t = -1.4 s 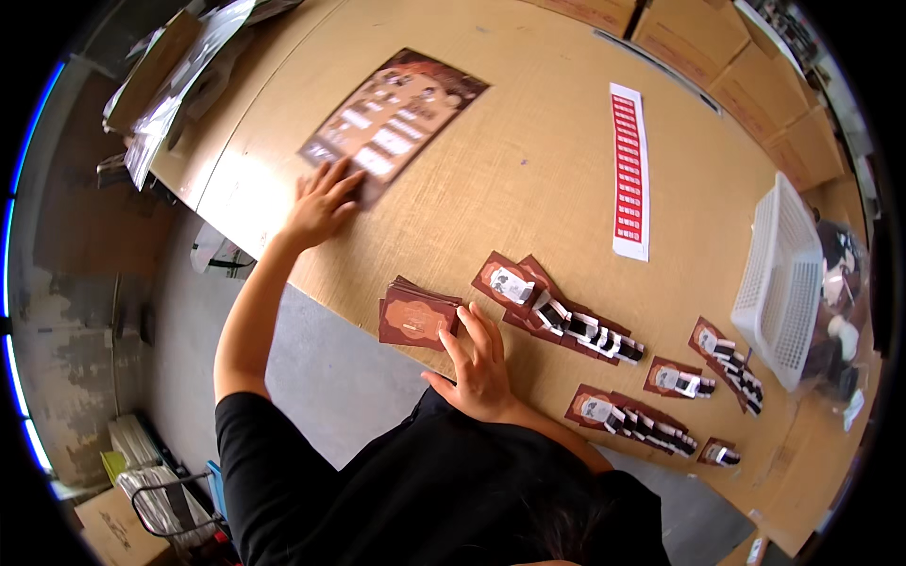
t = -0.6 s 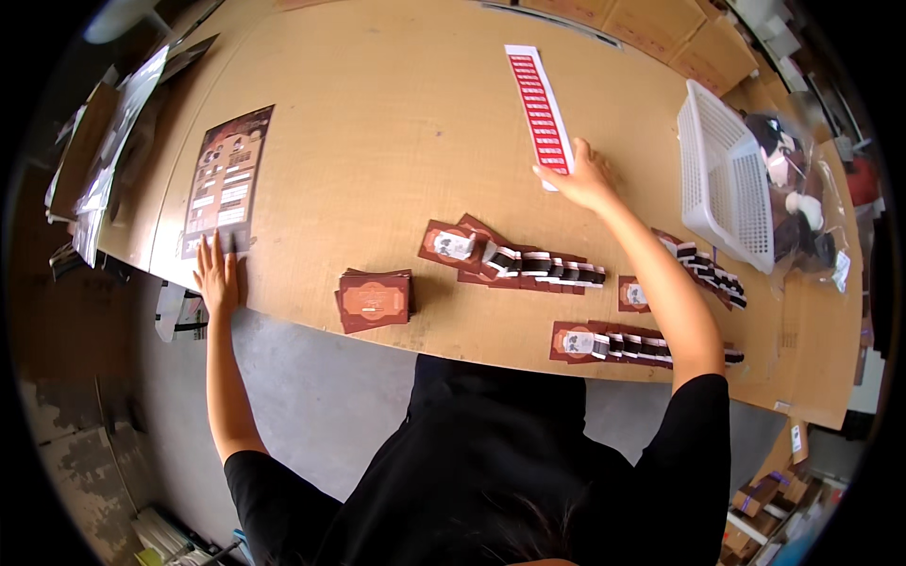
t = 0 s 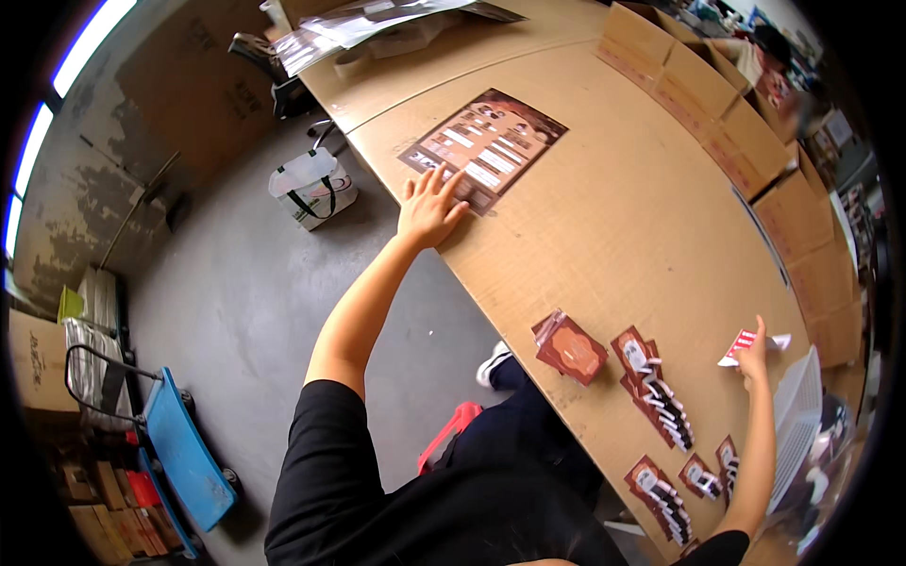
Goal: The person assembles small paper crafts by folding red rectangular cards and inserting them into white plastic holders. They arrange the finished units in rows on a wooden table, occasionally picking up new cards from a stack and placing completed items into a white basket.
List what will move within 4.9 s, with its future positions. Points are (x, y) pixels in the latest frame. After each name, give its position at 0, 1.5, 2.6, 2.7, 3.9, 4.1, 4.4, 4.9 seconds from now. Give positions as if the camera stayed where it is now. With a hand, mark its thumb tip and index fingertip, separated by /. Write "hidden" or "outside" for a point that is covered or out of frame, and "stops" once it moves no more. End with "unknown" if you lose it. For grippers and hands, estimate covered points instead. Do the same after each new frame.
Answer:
red and white sticker strip: (746, 347) (337, 5) (280, 45) (279, 44) (338, 34) (364, 25) (363, 16) (363, 16)
clear sleeve with white and dark sheets: (389, 17) (389, 17) (389, 17) (389, 17) (394, 20) (391, 16) (406, 9) (406, 9)
left hand: (469, 208)/(463, 173) (245, 192)/(247, 184) (288, 52)/(305, 48) (284, 52)/(302, 47) (357, 19)/(367, 20) (371, 20)/(378, 20) (352, 31)/(361, 34) (289, 62)/(296, 66)
right hand: (738, 363)/(754, 320) (345, 18)/outside (335, 37)/(340, 40) (333, 36)/(339, 38) (337, 15)/(354, 13) (332, 14)/(347, 10) (321, 33)/(329, 29) (312, 146)/(318, 146)

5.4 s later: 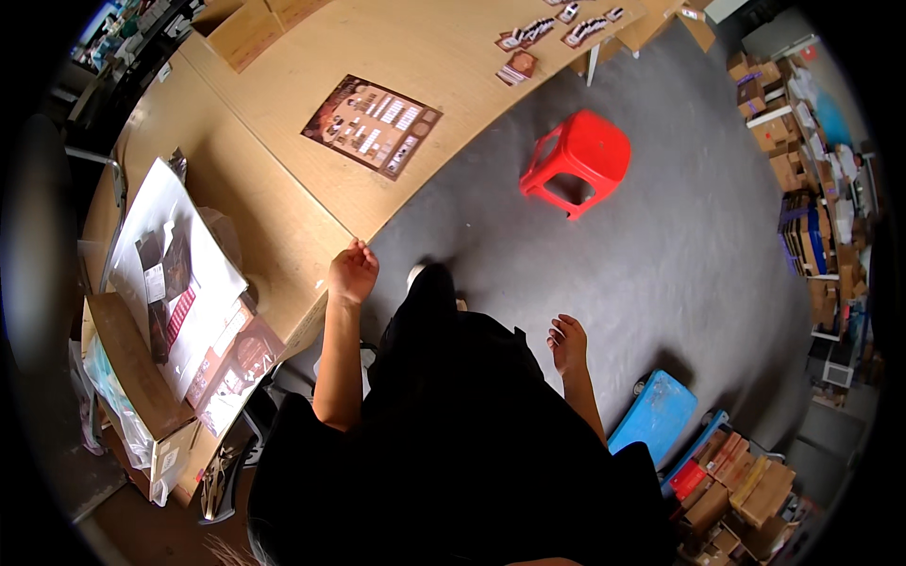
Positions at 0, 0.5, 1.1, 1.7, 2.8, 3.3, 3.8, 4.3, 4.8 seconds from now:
left hand: (354, 247)/(353, 237) (474, 118)/(459, 116) (489, 126)/(466, 103) (456, 102)/(447, 101) (438, 132)/(441, 129) stops
right hand: (559, 319)/(557, 313) (609, 225)/(605, 223) (622, 158)/(622, 159) (567, 72)/(568, 73) (555, 81)/(549, 74) (552, 85)/(547, 74) (552, 85)/(546, 73) (550, 90)/(545, 70) (549, 96)/(544, 75)

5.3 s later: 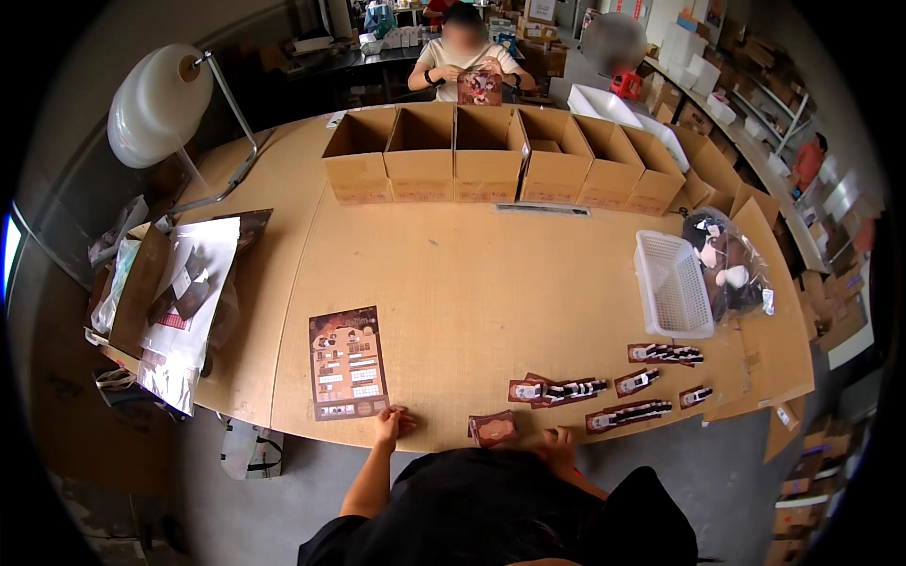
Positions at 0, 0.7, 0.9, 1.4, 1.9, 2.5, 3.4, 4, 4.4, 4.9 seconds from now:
long row of red cards with black-and-white pieces: (556, 391) (556, 391) (556, 391) (556, 391) (556, 391) (562, 380) (555, 329) (548, 297) stops
left hand: (398, 410)/(404, 409) (396, 412)/(401, 411) (395, 410)/(401, 409) (386, 412)/(391, 411) (472, 393)/(473, 371) (525, 401)/(527, 371) (523, 353)/(519, 329) (517, 320)/(513, 298) (515, 318)/(506, 283) (422, 406)/(419, 397)
right hand: (533, 449)/(544, 433) (532, 452)/(545, 433) (532, 449)/(545, 430) (530, 430)/(557, 413) (537, 414)/(578, 401) (533, 401)/(574, 393) (531, 351)/(567, 343) unknown

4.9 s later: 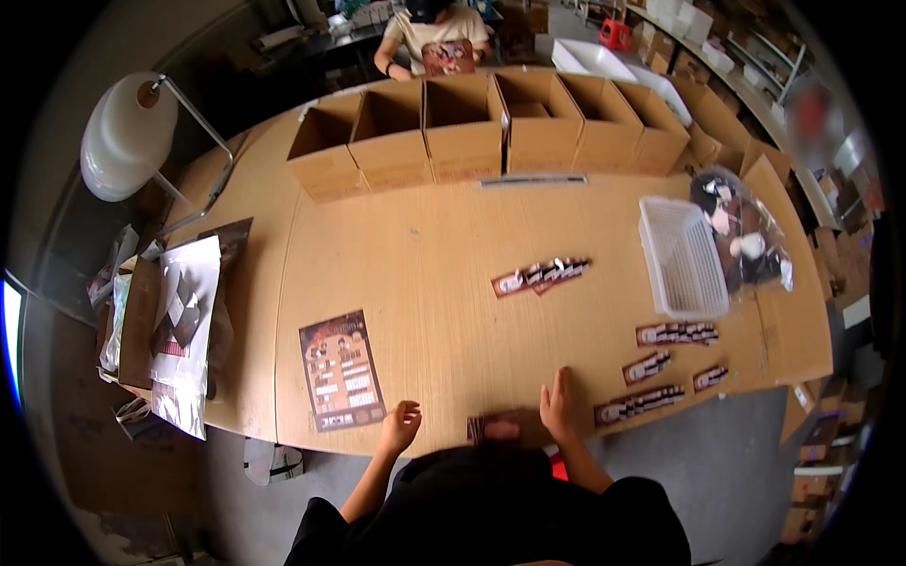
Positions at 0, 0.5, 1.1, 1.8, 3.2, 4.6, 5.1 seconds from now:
long row of red cards with black-and-white pieces: (638, 405) (638, 405) (638, 405) (638, 405) (629, 403) (566, 383) (555, 364)
left hand: (419, 410)/(415, 400) (465, 435)/(453, 409) (472, 431)/(458, 412) (530, 418)/(527, 392) (597, 421)/(595, 396) (538, 403)/(530, 380) (524, 381)/(513, 358)
right hand: (542, 384)/(560, 366) (528, 416)/(541, 400) (483, 425)/(519, 398) (643, 436)/(649, 432) (652, 407)/(660, 407) (601, 390)/(612, 390) (585, 368)/(599, 366)

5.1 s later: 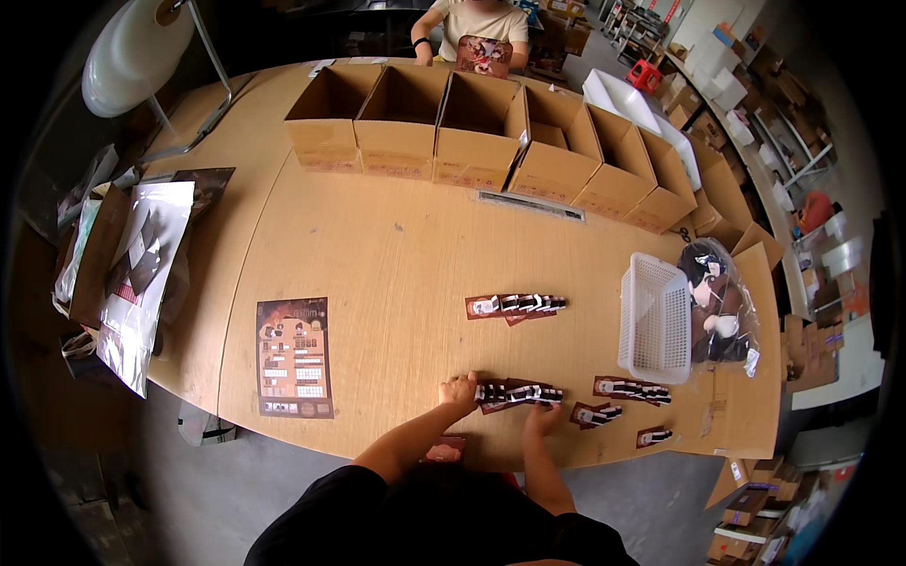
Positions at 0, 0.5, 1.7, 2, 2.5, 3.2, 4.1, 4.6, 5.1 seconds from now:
long row of red cards with black-and-white pieces: (510, 393) (509, 389) (511, 385) (510, 389) (508, 390) (509, 384) (516, 347) (513, 345) (507, 351)
left hand: (476, 403)/(470, 378) (475, 400)/(468, 375) (477, 402)/(467, 371) (472, 405)/(466, 373) (477, 405)/(466, 376) (477, 400)/(473, 372) (483, 365)/(478, 335) (458, 333)/(462, 308) (484, 296)/(499, 295)
right hand: (536, 402)/(551, 403) (532, 413)/(544, 411) (512, 422)/(517, 403) (494, 430)/(497, 411) (503, 426)/(508, 406) (513, 417)/(516, 396) (520, 381)/(523, 361) (531, 336)/(530, 330) (514, 338)/(513, 328)

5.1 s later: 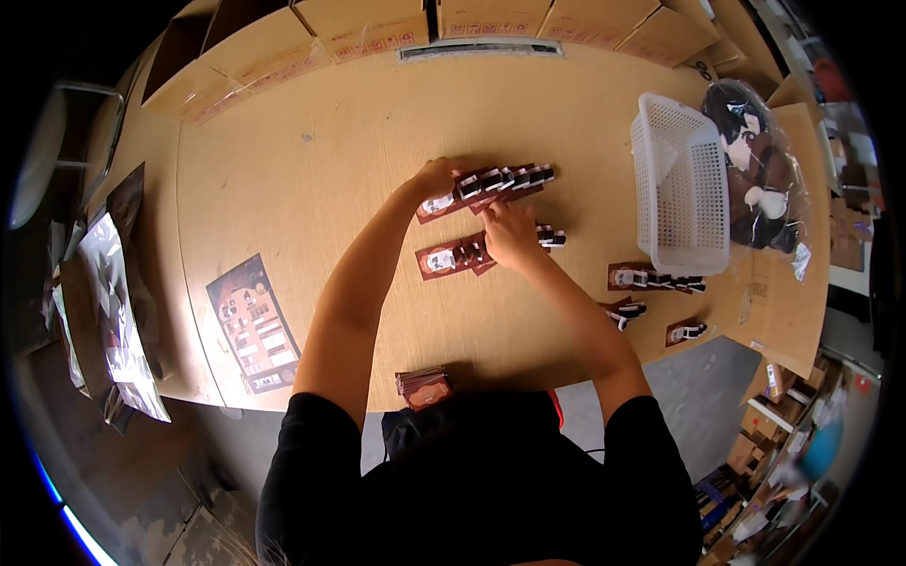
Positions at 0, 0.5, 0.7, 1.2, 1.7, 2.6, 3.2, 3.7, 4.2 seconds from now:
left hand: (446, 178)/(467, 170) (423, 168)/(448, 150) (456, 149)/(469, 149) (497, 143)/(500, 162) (405, 121)/(424, 122) (490, 285)/(492, 269) (478, 290)/(472, 261) (423, 294)/(429, 281) (409, 289)/(419, 277)
right hand: (493, 228)/(489, 215) (500, 230)/(496, 217) (503, 231)/(499, 219) (496, 231)/(494, 212) (516, 232)/(513, 215) (542, 276)/(538, 256) (530, 278)/(527, 257) (495, 305)/(495, 281) (482, 310)/(484, 284)

